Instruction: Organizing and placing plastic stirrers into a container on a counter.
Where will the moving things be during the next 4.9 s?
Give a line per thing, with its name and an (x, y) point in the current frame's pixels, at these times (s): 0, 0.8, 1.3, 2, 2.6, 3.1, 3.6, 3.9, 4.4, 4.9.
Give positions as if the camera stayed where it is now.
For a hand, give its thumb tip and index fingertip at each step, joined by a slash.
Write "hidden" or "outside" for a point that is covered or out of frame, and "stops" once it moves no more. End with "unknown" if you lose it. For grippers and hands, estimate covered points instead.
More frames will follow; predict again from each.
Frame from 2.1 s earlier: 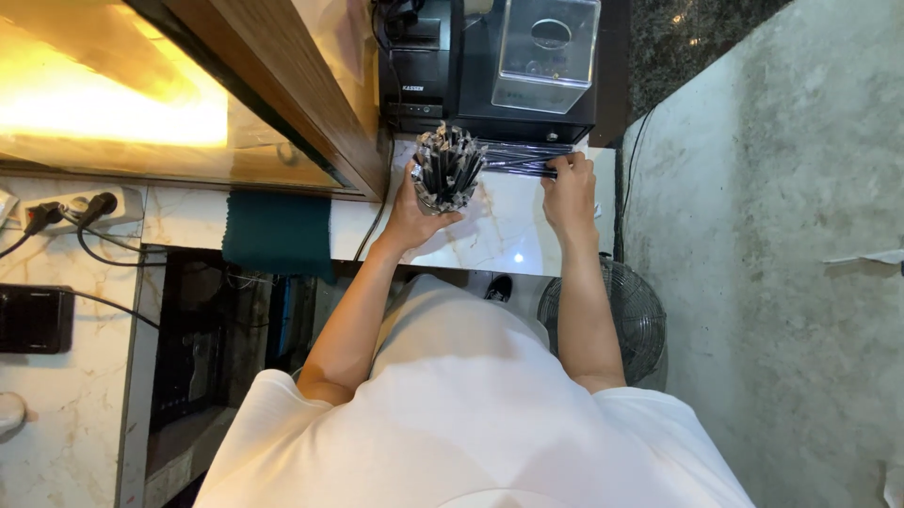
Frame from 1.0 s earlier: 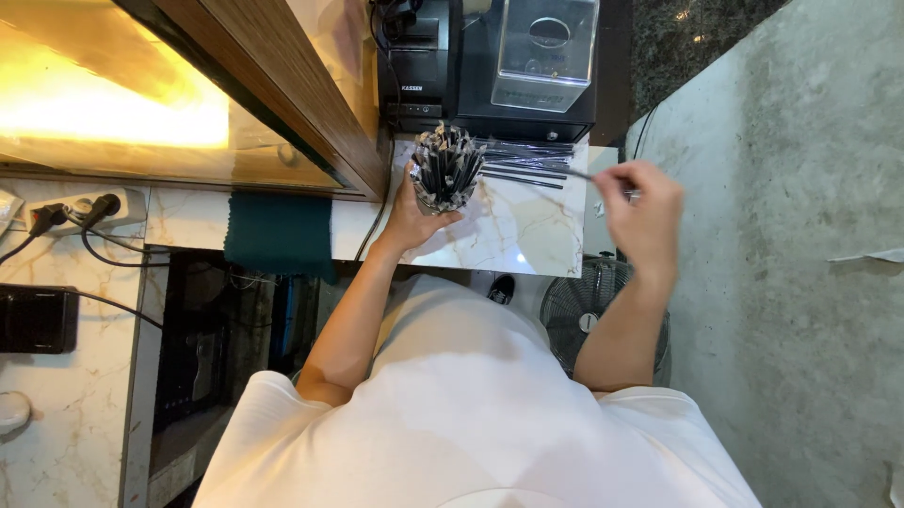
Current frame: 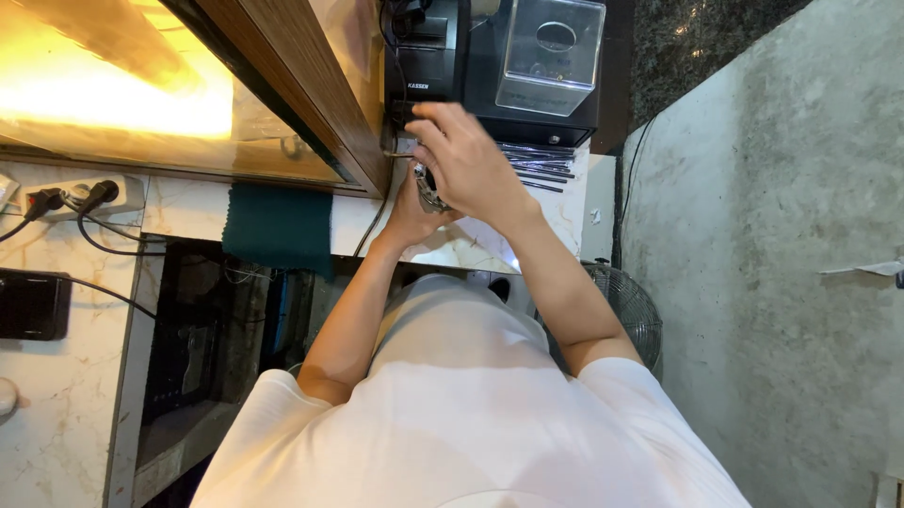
black wrapped stirrer: (405, 154) (492, 164) hidden hidden hidden hidden hidden hidden hidden hidden
black wrapped stirrer: (528, 183) (528, 183) (528, 183) (518, 188) (545, 154) hidden hidden hidden hidden hidden
black wrapped stirrer: hidden hidden hidden hidden hidden hidden hidden (522, 176) (522, 185) (596, 137)
left hand: (466, 210)/(427, 148) (465, 216)/(421, 158) (465, 219)/(435, 161) (458, 221)/(429, 165) (460, 221)/(431, 164) (461, 220)/(430, 163) (454, 223)/(427, 168) (460, 223)/(431, 166) (455, 225)/(428, 170) (453, 227)/(426, 173)
right hand: (417, 147)/(413, 129) (574, 162)/(475, 104) (395, 199)/(390, 121) (537, 198)/(544, 195) (596, 156)/(597, 154) (470, 148)/(451, 143) (517, 142)/(500, 110) (551, 188)/(551, 179) (548, 195)/(554, 196) (587, 182)/(586, 185)

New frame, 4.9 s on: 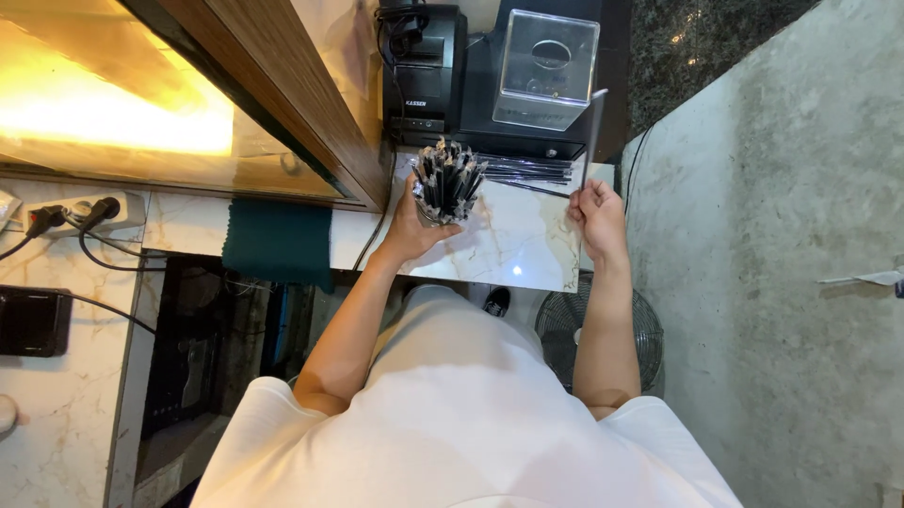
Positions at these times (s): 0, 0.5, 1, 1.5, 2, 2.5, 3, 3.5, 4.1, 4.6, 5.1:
black wrapped stirrer: (592, 141) (520, 170) hidden hidden hidden hidden hidden hidden hidden hidden hidden
black wrapped stirrer: (530, 188) (530, 188) (530, 188) (524, 192) (521, 195) (572, 165) (516, 172) hidden hidden hidden hidden
black wrapped stirrer: hidden hidden hidden hidden hidden hidden hidden hidden (516, 175) (513, 191) (532, 164)
right hand: (583, 186)/(582, 190) (590, 166)/(593, 173) (433, 172)/(432, 154) (489, 170)/(471, 117) (551, 207)/(556, 210) (572, 193)/(565, 204) (603, 150)/(591, 162) (419, 208)/(416, 152) (530, 186)/(540, 168) (536, 198)/(541, 200) (586, 167)/(581, 169)

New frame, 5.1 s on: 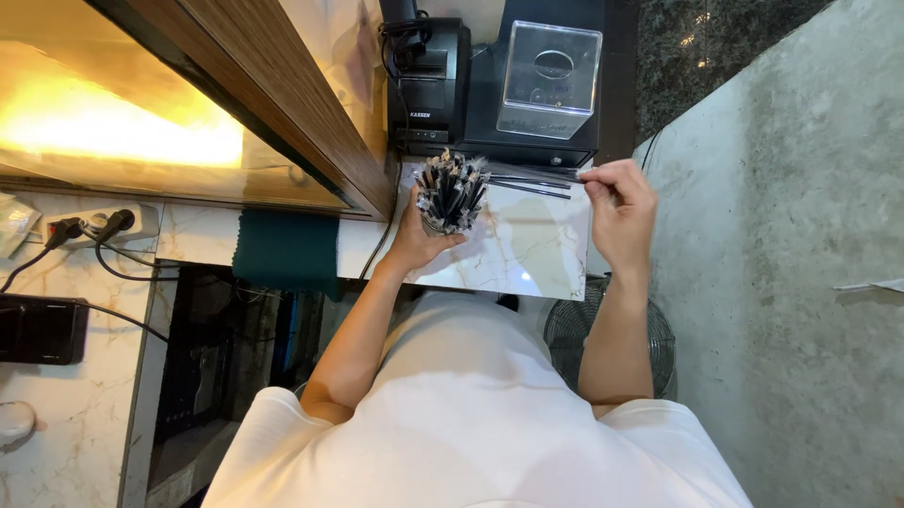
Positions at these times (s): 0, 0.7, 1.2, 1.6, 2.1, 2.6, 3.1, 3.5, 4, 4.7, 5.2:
black wrapped stirrer: (531, 172) (433, 180) (481, 174) hidden hidden hidden hidden hidden hidden hidden hidden
black wrapped stirrer: (530, 189) (530, 189) (530, 189) (530, 189) (518, 195) (514, 197) (559, 161) (519, 183) hidden hidden hidden
left hand: (454, 244)/(427, 194) (463, 237)/(432, 186) (463, 239)/(433, 188) (456, 240)/(428, 192) (456, 245)/(430, 197) (454, 243)/(430, 196) (453, 243)/(430, 197) (452, 244)/(428, 198) (464, 236)/(434, 183) (461, 234)/(412, 179) (454, 238)/(428, 190)
right hand: (585, 174)/(580, 176) (433, 179)/(431, 176) (515, 168)/(498, 162) (431, 180)/(420, 152) (506, 165)/(504, 150) (538, 206)/(542, 204) (566, 185)/(559, 189) (570, 172)/(575, 174) (442, 175)/(440, 172) (500, 145)/(475, 114) (542, 201)/(547, 196)

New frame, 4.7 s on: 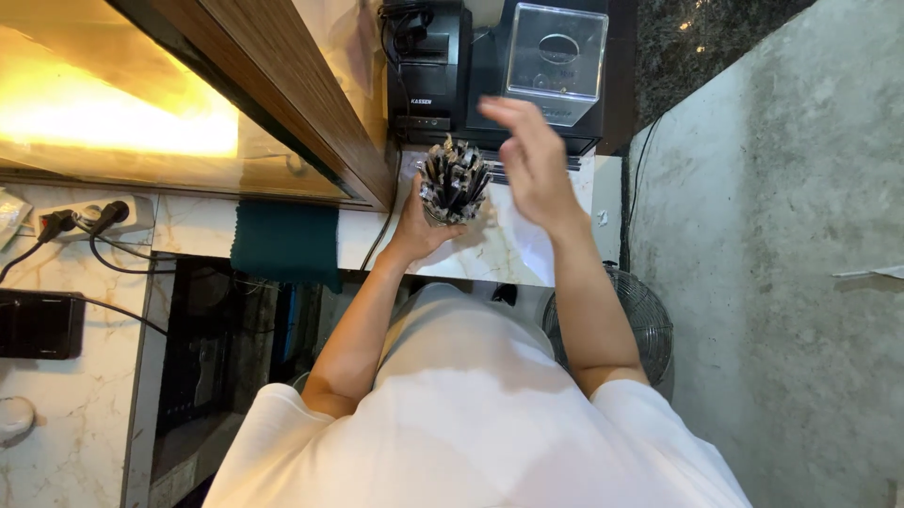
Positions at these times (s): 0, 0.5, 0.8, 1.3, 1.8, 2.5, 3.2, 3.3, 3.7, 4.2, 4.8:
black wrapped stirrer: hidden (522, 187) (521, 186) (522, 175) (566, 156) (523, 171) hidden hidden hidden hidden hidden
black wrapped stirrer: hidden hidden hidden (523, 189) (521, 204) (521, 204) (521, 204) (521, 204) (519, 204) (614, 129) (530, 174)
left hand: (464, 231)/(414, 175) (457, 235)/(431, 187) (455, 235)/(429, 185) (457, 235)/(430, 189) (455, 237)/(429, 188) (455, 237)/(429, 185) (464, 233)/(436, 178) (464, 237)/(434, 181) stops
right hand: (507, 140)/(480, 110) (545, 197)/(550, 192) (547, 193)/(549, 197) (560, 192)/(559, 197) (595, 175)/(590, 180) (573, 147)/(577, 165) (501, 190)/(462, 119) (520, 150)/(508, 134) (542, 213)/(549, 213) (585, 175)/(578, 180) (566, 160)/(579, 167)

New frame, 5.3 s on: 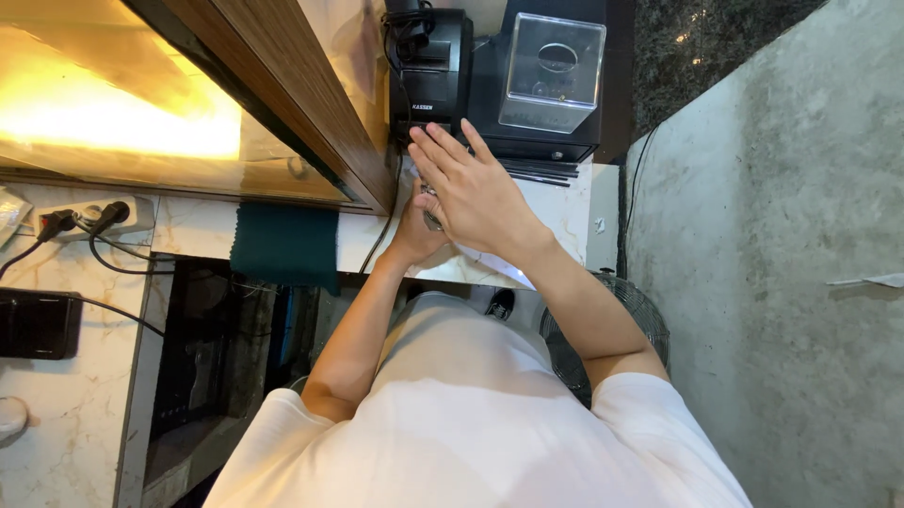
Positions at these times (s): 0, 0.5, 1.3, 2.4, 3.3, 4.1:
black wrapped stirrer: (535, 178) (524, 170) (587, 145) hidden hidden hidden
black wrapped stirrer: hidden hidden (542, 174) (542, 174) (529, 175) (580, 144)
right hand: (408, 199)/(411, 148) (549, 176)/(553, 174) (585, 176)/(580, 180) (440, 191)/(432, 168) (556, 187)/(562, 180) (566, 183)/(557, 190)

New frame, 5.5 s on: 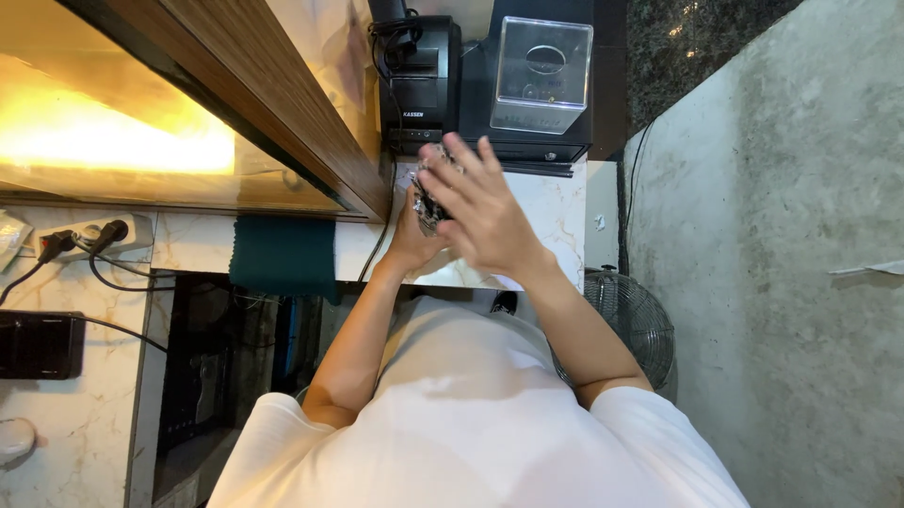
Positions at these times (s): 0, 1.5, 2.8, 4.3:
black wrapped stirrer: (534, 172) (592, 151) hidden hidden
black wrapped stirrer: hidden (527, 184) (527, 184) (509, 196)
right hand: (434, 230)/(416, 170) (589, 179)/(574, 182) (400, 216)/(393, 158) (545, 199)/(544, 205)

